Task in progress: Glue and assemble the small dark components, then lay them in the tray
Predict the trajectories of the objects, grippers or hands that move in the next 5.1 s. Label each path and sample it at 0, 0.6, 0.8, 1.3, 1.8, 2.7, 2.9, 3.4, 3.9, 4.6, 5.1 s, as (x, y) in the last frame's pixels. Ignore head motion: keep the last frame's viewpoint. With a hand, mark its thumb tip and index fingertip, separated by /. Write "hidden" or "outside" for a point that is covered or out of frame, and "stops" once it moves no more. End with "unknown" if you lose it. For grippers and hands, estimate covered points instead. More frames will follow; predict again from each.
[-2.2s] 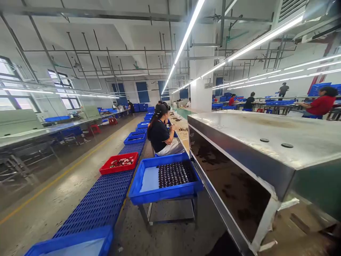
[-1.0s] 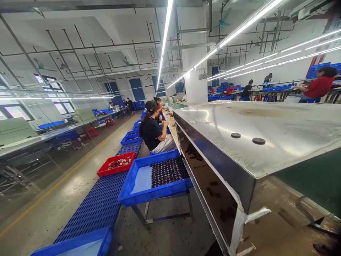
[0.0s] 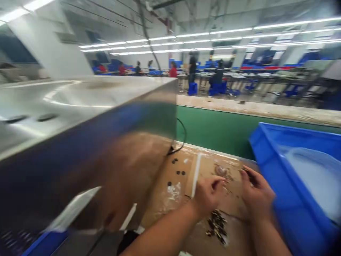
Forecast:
small dark round disc: hidden (211, 170) (211, 171) (211, 170) (211, 171) (216, 170) (216, 169) (214, 169) (213, 170) (217, 173) (218, 171)
small black and yellow component: hidden (225, 165) (224, 164) (222, 164) (233, 163) (223, 174) (224, 175) (221, 173) stops
left hand: (227, 183)/(229, 183) (212, 169)/(211, 168) (212, 170)/(211, 168) (212, 170)/(211, 168) (212, 169)/(210, 170) (216, 172)/(214, 171) (216, 172)/(214, 169) (215, 171)/(212, 169) (213, 171)/(212, 170) (216, 175)/(216, 171) (217, 176)/(218, 172)

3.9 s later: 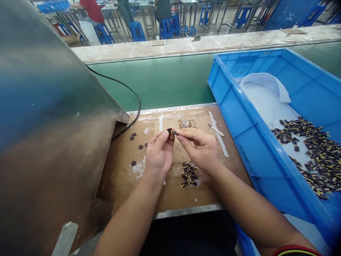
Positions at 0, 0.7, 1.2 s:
small dark round disc: (169, 131) (173, 133) (176, 130)
left hand: (169, 133)/(167, 132) (173, 135)/(171, 131) (176, 135)/(177, 130)

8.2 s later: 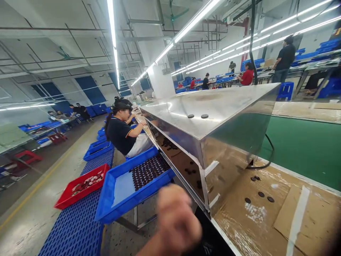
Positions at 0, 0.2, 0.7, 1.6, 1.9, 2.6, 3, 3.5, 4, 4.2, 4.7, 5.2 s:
small dark round disc: hidden hidden hidden (322, 206) (327, 210) (327, 206) (332, 211) (312, 193) (331, 202) (305, 188) (304, 189) outside

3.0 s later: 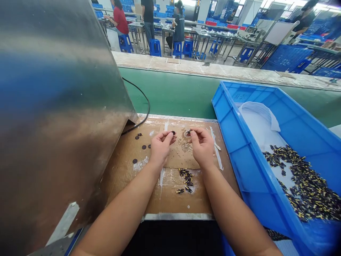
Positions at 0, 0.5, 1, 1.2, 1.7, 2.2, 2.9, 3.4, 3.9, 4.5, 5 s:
small dark round disc: (173, 133) (163, 128) (168, 130) (160, 127) (160, 127) (175, 134) hidden hidden (181, 136) stops
small black and yellow component: (189, 133) (182, 139) (177, 146) (184, 138) (203, 107) (191, 141) (192, 148) (195, 146) (196, 146) (191, 141) (190, 142)
left hand: (173, 133)/(172, 133) (162, 129)/(161, 129) (167, 131)/(167, 131) (160, 128)/(158, 127) (160, 128)/(159, 127) (176, 134)/(174, 133) (180, 137)/(178, 136) (183, 140)/(181, 139) (182, 139)/(179, 135) (181, 139)/(180, 138) (182, 138)/(180, 138)
right hand: (192, 132)/(190, 130) (184, 136)/(181, 137) (178, 143)/(178, 144) (184, 133)/(184, 134) (203, 106)/(204, 106) (195, 137)/(193, 138) (194, 145)/(192, 146) (197, 143)/(195, 145) (198, 143)/(196, 145) (194, 141)/(194, 140) (195, 142)/(195, 140)

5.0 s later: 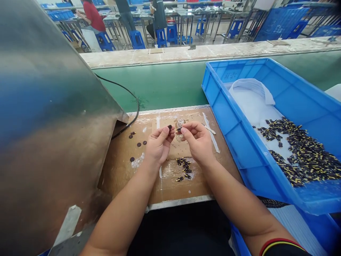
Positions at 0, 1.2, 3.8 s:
right hand: (182, 129)/(183, 127) (178, 135)/(176, 131) (260, 224)/(257, 220)

